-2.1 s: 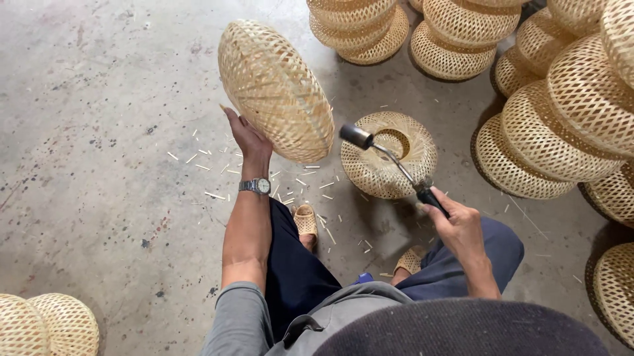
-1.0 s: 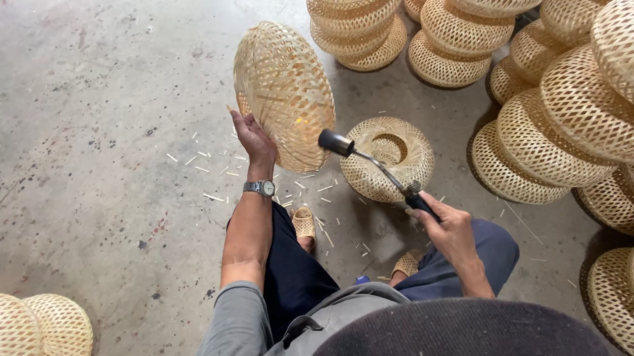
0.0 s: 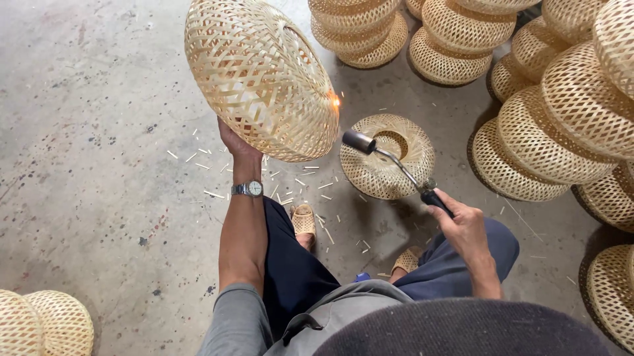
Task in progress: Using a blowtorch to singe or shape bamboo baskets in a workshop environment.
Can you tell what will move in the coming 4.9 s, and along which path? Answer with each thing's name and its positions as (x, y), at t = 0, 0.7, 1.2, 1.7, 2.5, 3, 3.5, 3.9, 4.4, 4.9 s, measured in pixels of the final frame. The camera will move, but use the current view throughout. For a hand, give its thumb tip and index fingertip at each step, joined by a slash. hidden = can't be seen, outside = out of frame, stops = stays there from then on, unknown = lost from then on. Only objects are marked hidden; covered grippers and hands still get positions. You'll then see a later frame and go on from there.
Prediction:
round woven bamboo basket: (262, 77) (272, 80) (272, 91) (264, 73) (269, 75) (267, 78) (271, 81) (271, 93) (274, 91) (277, 85)
gas blowtorch with black handle: (401, 168) (401, 160) (379, 170) (382, 164) (379, 166) (402, 169) (395, 170) (395, 165) (379, 165) (389, 155)
left hand: (219, 108)/(235, 88) (217, 110)/(245, 98) (227, 114)/(237, 99) (221, 111)/(234, 92) (224, 109)/(241, 94) (219, 104)/(233, 87) (212, 110)/(242, 96) (222, 111)/(241, 92) (233, 115)/(245, 100) (230, 110)/(250, 97)
right hand: (430, 208)/(436, 188) (429, 204)/(435, 184) (415, 211)/(421, 190) (416, 209)/(422, 187) (414, 210)/(421, 188) (427, 211)/(434, 193) (429, 212)/(435, 192) (423, 211)/(430, 190) (415, 207)/(419, 185) (416, 204)/(423, 181)

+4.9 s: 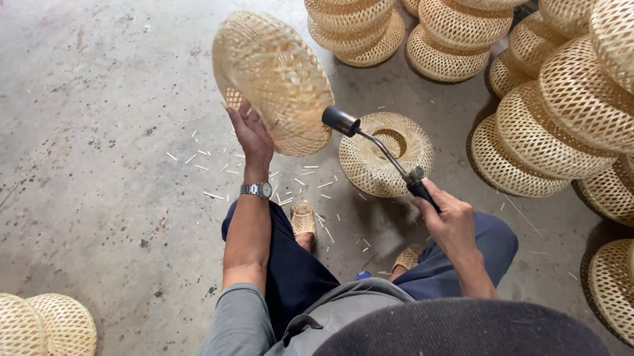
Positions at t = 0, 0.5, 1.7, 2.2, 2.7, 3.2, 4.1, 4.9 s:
round woven bamboo basket: (273, 84) (277, 100) (266, 70) (282, 80) (274, 90) (273, 84) (296, 101) (306, 124)
gas blowtorch with black handle: (386, 153) (381, 154) (397, 164) (384, 166) (389, 154) (383, 140) (416, 102) (465, 52)
left hand: (227, 111)/(247, 96) (244, 116)/(255, 108) (205, 114)/(234, 87) (225, 110)/(255, 97) (230, 113)/(250, 104) (246, 112)/(260, 122) (273, 121)/(270, 129) (249, 119)/(262, 112)
right hand: (415, 202)/(421, 179) (413, 199)/(418, 176) (430, 212)/(435, 190) (422, 214)/(429, 191) (419, 204)/(426, 181) (425, 185)/(431, 160) (481, 138)/(477, 117) (529, 97)/(528, 76)

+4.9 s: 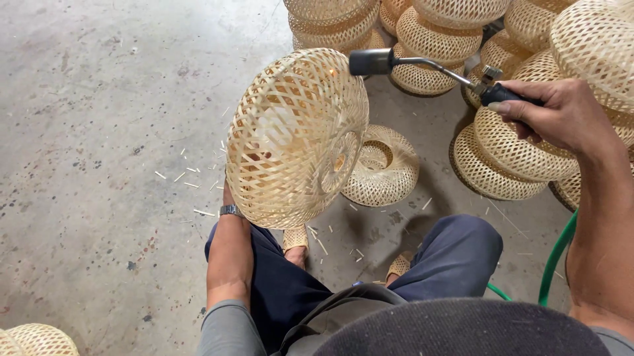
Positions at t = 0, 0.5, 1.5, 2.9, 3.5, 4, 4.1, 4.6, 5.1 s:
round woven bamboo basket: (296, 138) (278, 122) (243, 106) (259, 111) (230, 98) (267, 115) (274, 119) (270, 114) (278, 123)
gas blowtorch with black handle: (442, 69) (443, 80) (427, 111) (400, 81) (400, 161) (406, 89) (399, 74) (402, 108) (380, 76)
left hand: (240, 135)/(253, 128) (239, 140)/(252, 133) (232, 174)/(246, 163) (217, 170)/(233, 157) (225, 156)/(239, 144) (227, 144)/(242, 131) (227, 144)/(241, 130) (222, 140)/(236, 130) (227, 134)/(242, 127)
right hand: (502, 109)/(500, 90) (502, 120)/(500, 101) (472, 146)/(470, 129) (452, 119)/(448, 102) (446, 186)/(439, 171) (448, 122)/(446, 110) (442, 111)/(441, 97) (445, 142)/(442, 127) (438, 112)/(434, 92)

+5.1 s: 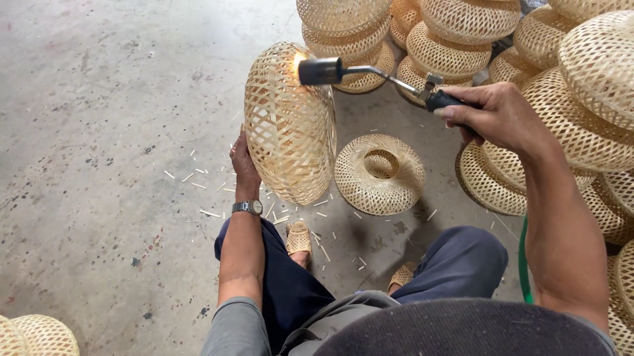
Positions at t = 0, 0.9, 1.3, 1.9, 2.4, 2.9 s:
round woven bamboo basket: (290, 124) (259, 116) (250, 113) (262, 112) (255, 107) (290, 133)
gas blowtorch with black handle: (392, 80) (389, 151) (396, 159) (393, 106) (418, 150) (406, 82)
left hand: (241, 131)/(255, 126) (219, 139)/(230, 124) (213, 140)/(225, 121) (218, 142)/(231, 128) (227, 140)/(242, 129) (238, 139)/(252, 130)
right hand: (447, 116)/(443, 98) (442, 183)/(433, 164) (441, 188)/(436, 171) (437, 142)/(434, 123) (455, 175)/(452, 164) (456, 118)/(452, 103)

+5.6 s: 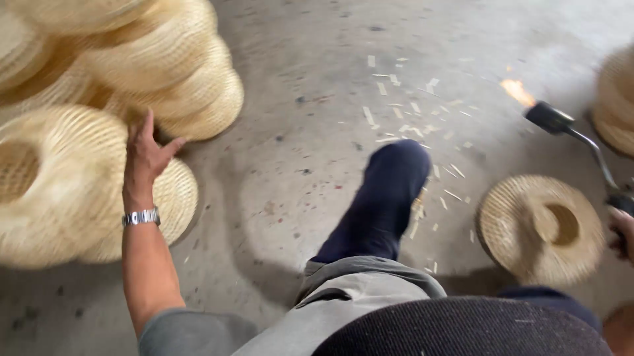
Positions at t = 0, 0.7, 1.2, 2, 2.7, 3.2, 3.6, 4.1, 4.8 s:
gas blowtorch with black handle: (594, 150) outside (608, 273) (627, 240) (607, 197) (575, 182) (590, 206) (570, 196) (533, 198)
left hand: (187, 143)/(148, 109) (514, 170)/(538, 144) (492, 190)/(513, 171) (484, 194)/(504, 174) (483, 190)/(504, 171) (484, 187)/(505, 167) (484, 184)/(505, 164) (488, 183)/(507, 161) (484, 185)/(498, 164)
right hand: (611, 217)/(612, 226) (633, 323)/outside (603, 302)/(617, 306) (624, 264)/outside (608, 217)/(623, 227) (582, 203)/(596, 208) (584, 224)/(599, 232) (575, 222)/(585, 228) (562, 223)/(553, 228)

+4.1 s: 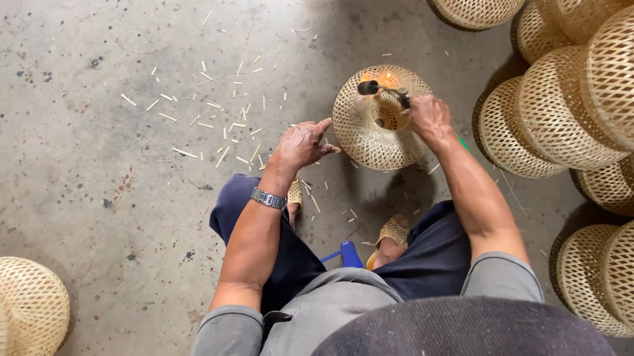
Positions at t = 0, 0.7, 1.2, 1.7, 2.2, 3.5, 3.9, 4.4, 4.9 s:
gas blowtorch with black handle: (389, 91) (371, 117) (392, 117) (403, 136) (419, 142) (461, 149) (470, 145) (448, 123) (441, 114)
round woven bamboo basket: (383, 117) (383, 117) (383, 117) (383, 117) (383, 117) (383, 117) (383, 117) (371, 119) (361, 125)
left hand: (334, 150)/(329, 119) (333, 151)/(326, 123) (331, 151)/(325, 125) (333, 151)/(327, 128) (334, 155)/(328, 127) (341, 162)/(341, 139) (362, 157)/(370, 133) (364, 155)/(374, 124) (355, 161)/(362, 141)
right hand: (408, 108)/(416, 105) (402, 120)/(400, 126) (412, 130)/(416, 129) (423, 150)/(425, 146) (441, 160)/(449, 153) (472, 167)/(481, 159) (479, 170)/(489, 166) (458, 150)/(466, 144) (451, 142)/(463, 134)

